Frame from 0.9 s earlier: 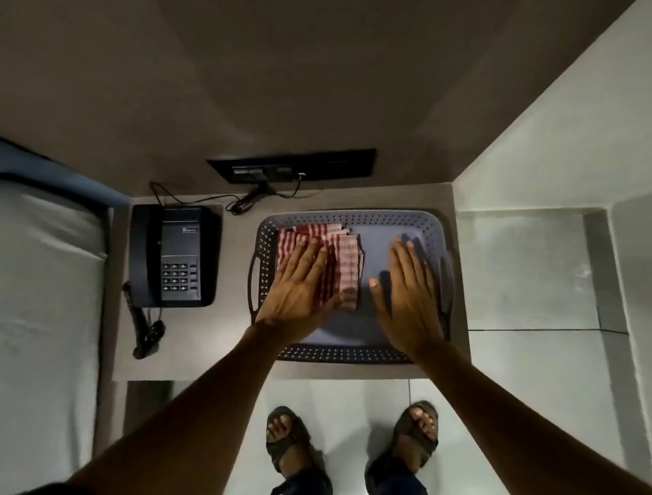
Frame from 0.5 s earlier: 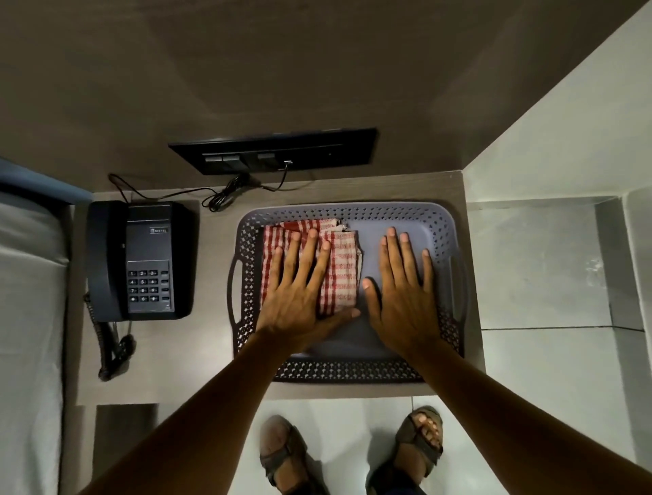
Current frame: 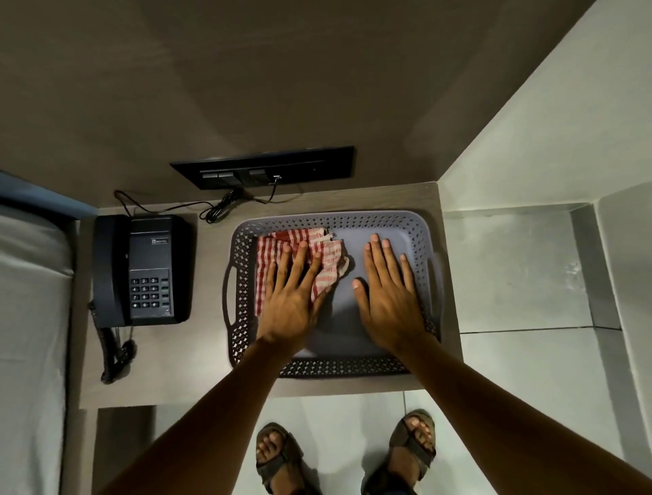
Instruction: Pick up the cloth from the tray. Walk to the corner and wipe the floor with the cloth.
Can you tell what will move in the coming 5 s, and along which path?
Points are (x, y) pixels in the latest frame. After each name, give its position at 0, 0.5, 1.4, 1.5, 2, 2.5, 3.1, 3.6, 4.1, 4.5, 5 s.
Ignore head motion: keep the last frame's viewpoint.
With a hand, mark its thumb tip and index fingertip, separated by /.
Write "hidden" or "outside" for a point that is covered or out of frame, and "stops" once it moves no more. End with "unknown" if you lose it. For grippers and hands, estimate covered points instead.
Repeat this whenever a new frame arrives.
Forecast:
red and white checked cloth: (298, 267) (332, 248) (651, 306) outside (588, 266) (576, 268) (571, 264) (568, 261) (570, 278) (568, 269) (571, 265)
left hand: (326, 289)/(315, 252) (347, 268)/(337, 259) outside/(645, 295) outside/(649, 302) (597, 277)/(587, 262) (596, 289)/(583, 266) (594, 285)/(576, 264) (583, 281)/(571, 262) (582, 301)/(575, 278) (581, 290)/(572, 268) (582, 291)/(576, 264)
right hand: (360, 278)/(373, 244) (456, 314)/(459, 262) outside outside (609, 326)/(626, 300) (574, 330)/(598, 312) (554, 328)/(581, 313) (554, 329)/(579, 315) (554, 330)/(579, 316) (552, 330)/(582, 315) (560, 323)/(591, 309)

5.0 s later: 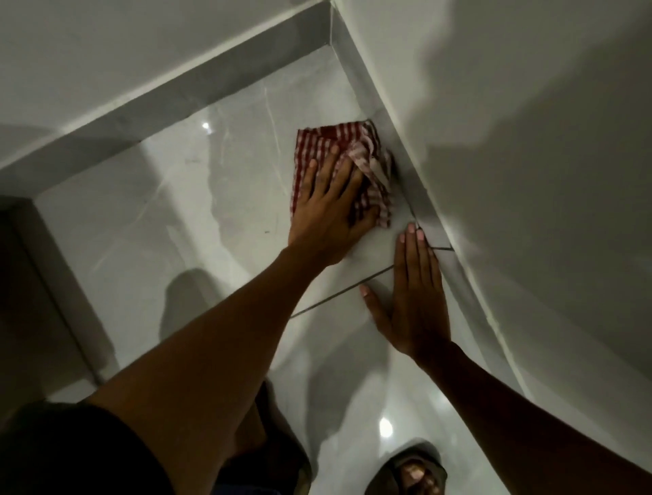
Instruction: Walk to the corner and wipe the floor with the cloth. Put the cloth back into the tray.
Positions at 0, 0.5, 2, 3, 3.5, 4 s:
red and white checked cloth: (341, 171) (337, 192) (366, 289) hidden hidden hidden
left hand: (376, 212)/(357, 163) (365, 229)/(354, 185) (348, 286)/(362, 277) unknown
right hand: (366, 282)/(408, 235) (360, 299)/(400, 252) (382, 359)/(417, 304) unknown

